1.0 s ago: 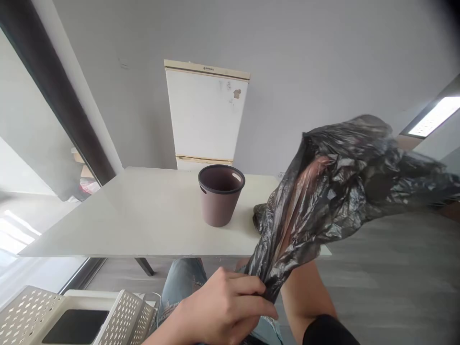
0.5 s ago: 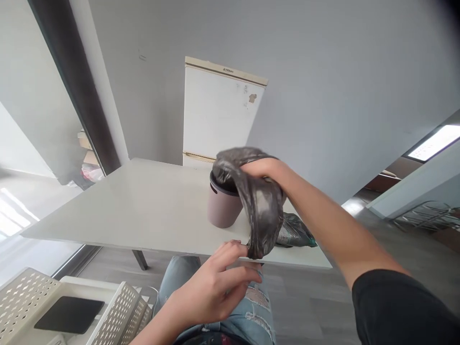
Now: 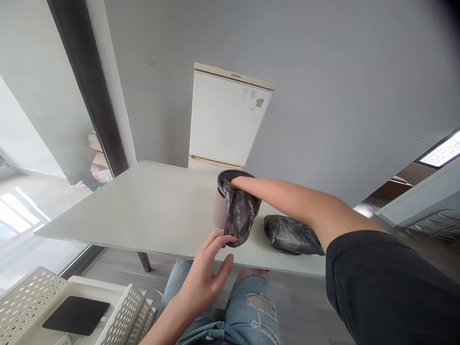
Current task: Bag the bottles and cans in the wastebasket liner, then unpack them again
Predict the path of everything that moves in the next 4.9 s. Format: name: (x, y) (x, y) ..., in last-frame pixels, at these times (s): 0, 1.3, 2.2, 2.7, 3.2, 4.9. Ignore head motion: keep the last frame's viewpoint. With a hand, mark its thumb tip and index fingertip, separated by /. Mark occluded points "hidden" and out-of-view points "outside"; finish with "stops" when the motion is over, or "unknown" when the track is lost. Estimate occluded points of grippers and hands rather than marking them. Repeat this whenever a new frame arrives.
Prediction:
black plastic bin liner: (239, 211) (239, 189) (238, 191) (235, 191) (237, 197) (238, 196)
left hand: (229, 255)/(239, 242) (218, 214)/(216, 197) (213, 204)/(211, 185) (214, 199)/(211, 206) (213, 217)/(214, 219) (213, 220)/(214, 204)
right hand: (227, 192)/(227, 186) (268, 184)/(268, 180) (258, 175)/(253, 178) (246, 168)/(244, 170) (240, 188)/(242, 191) (230, 188)/(232, 188)

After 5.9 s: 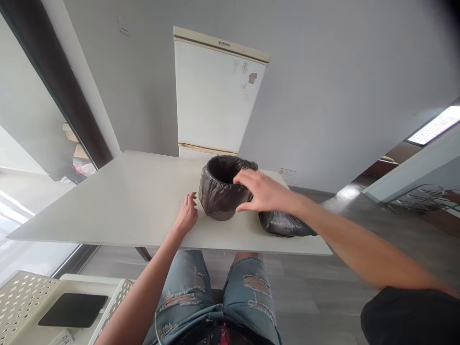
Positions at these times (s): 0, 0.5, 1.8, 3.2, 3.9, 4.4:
black plastic bin liner: (224, 184) (232, 171) (271, 166) (276, 168) stops
mauve wastebasket: (223, 190) (232, 177) (268, 174) stops
black plastic bag: (285, 222) (285, 222) (285, 222) (292, 218) (214, 183) (217, 176)
left hand: (192, 210)/(197, 194) (189, 209)/(193, 196) (192, 208)/(196, 203) (193, 209)/(197, 203) (199, 201)/(200, 200) (217, 198)/(216, 192)
right hand: (237, 201)/(233, 185) (247, 175)/(238, 172) (273, 180)/(274, 171) (309, 201)/(306, 209) (233, 198)/(229, 193) (226, 197)/(224, 195)

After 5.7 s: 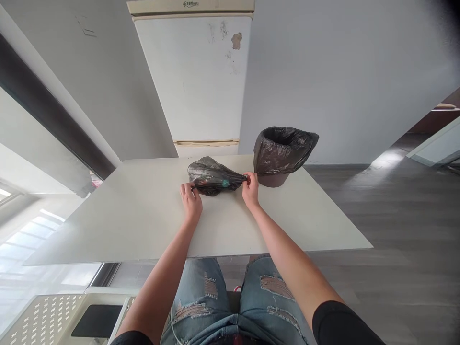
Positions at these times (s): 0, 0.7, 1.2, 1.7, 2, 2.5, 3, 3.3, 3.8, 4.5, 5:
black plastic bag: (213, 176) (215, 183) (217, 183) (217, 184) (215, 183) (211, 181) (210, 180) (209, 180) (211, 187) stops
clear bottle with teal cap: hidden hidden hidden hidden (222, 194) (222, 194) (222, 193) (225, 194) (159, 183) (142, 184) (134, 181)
left hand: (193, 191)/(196, 186) (201, 187)/(202, 191) (204, 188)/(202, 188) (194, 189)/(197, 188) (195, 192)/(203, 194) (196, 191)/(202, 185) (216, 204)/(227, 194) (219, 200)/(229, 188) (173, 181)/(153, 174) (160, 193)/(144, 191) (153, 195)/(133, 192)
right hand: (244, 181)/(242, 176) (237, 181)/(238, 178) (245, 175)/(241, 177) (243, 182)/(247, 179) (240, 184)/(235, 187) (240, 186)/(232, 181) stops

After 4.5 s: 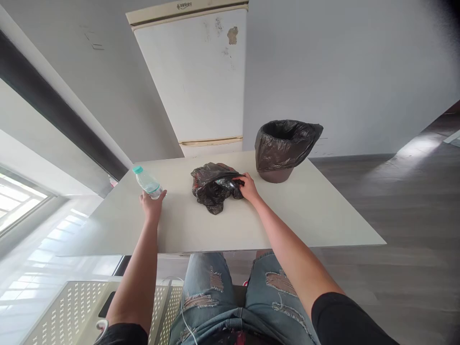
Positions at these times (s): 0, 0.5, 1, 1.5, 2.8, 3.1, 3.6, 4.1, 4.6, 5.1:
clear bottle with teal cap: (225, 183) (225, 183) (224, 187) (223, 191) (130, 203) stops
left hand: (167, 193)/(153, 190) (161, 194)/(143, 192) (173, 193)/(170, 189) (219, 196)/(231, 188) (121, 186)/(114, 188) (127, 188)/(117, 189) (150, 205)/(130, 207) (140, 212)/(112, 215) (216, 198)/(214, 186) (225, 191)/(232, 186)
right hand: (242, 186)/(232, 180) (242, 186)/(233, 179) (238, 186)/(236, 172) (232, 192)/(232, 174) (235, 190)/(235, 172) (235, 190)/(235, 173) (236, 189)/(235, 174) (237, 189)/(234, 174) (240, 184)/(235, 171) (240, 188)/(234, 170)

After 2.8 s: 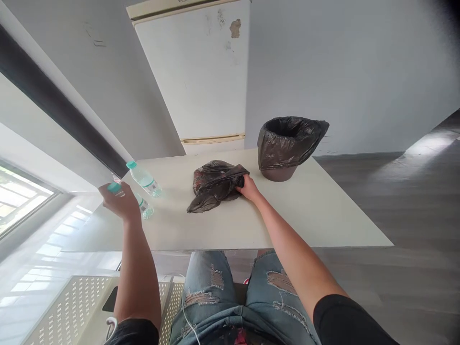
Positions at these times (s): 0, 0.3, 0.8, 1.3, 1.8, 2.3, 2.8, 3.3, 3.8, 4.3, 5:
black plastic bag: (216, 184) (219, 185) (218, 184) (218, 185) (221, 182) (219, 181) (220, 181) (220, 180) (228, 178) (221, 188) (221, 191)
orange soda can: hidden hidden hidden hidden hidden hidden hidden hidden (228, 191) (200, 188) (171, 185)
left hand: (123, 182)/(116, 184) (129, 185)/(119, 185) (152, 202)/(133, 203) (142, 208)/(115, 211) (217, 196)/(215, 184) (227, 188)/(234, 184) (224, 176)/(225, 170) (221, 179)/(225, 173) (212, 186)/(217, 184) unknown
right hand: (237, 187)/(237, 169) (237, 187)/(238, 171) (238, 187)/(237, 172) (239, 187)/(236, 171) (242, 182)/(237, 169) (242, 186)/(236, 167) (241, 182)/(236, 165) stops

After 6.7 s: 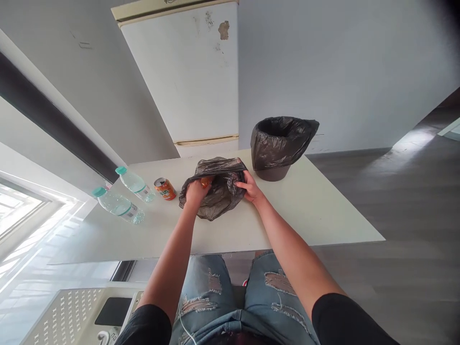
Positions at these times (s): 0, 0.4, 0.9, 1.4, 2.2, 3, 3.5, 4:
black plastic bag: (216, 187) (218, 191) (218, 197) (219, 197) (217, 200) (226, 235) (282, 251) (303, 260)
orange soda can: (205, 182) (219, 188) (157, 209) (152, 209) (145, 215) stops
left hand: (209, 185)/(202, 182) (217, 196)/(210, 183) (166, 207)/(146, 199) (160, 206)/(140, 200) (202, 219)/(193, 211) (172, 238)/(172, 234) (174, 219)/(169, 217) (217, 251)/(221, 250)
right hand: (235, 183)/(236, 163) (234, 181)/(236, 166) (234, 182)/(236, 169) (235, 182)/(236, 170) (235, 184)/(234, 179) (279, 265)/(285, 261) (431, 244)/(452, 249) (392, 321)/(386, 313)

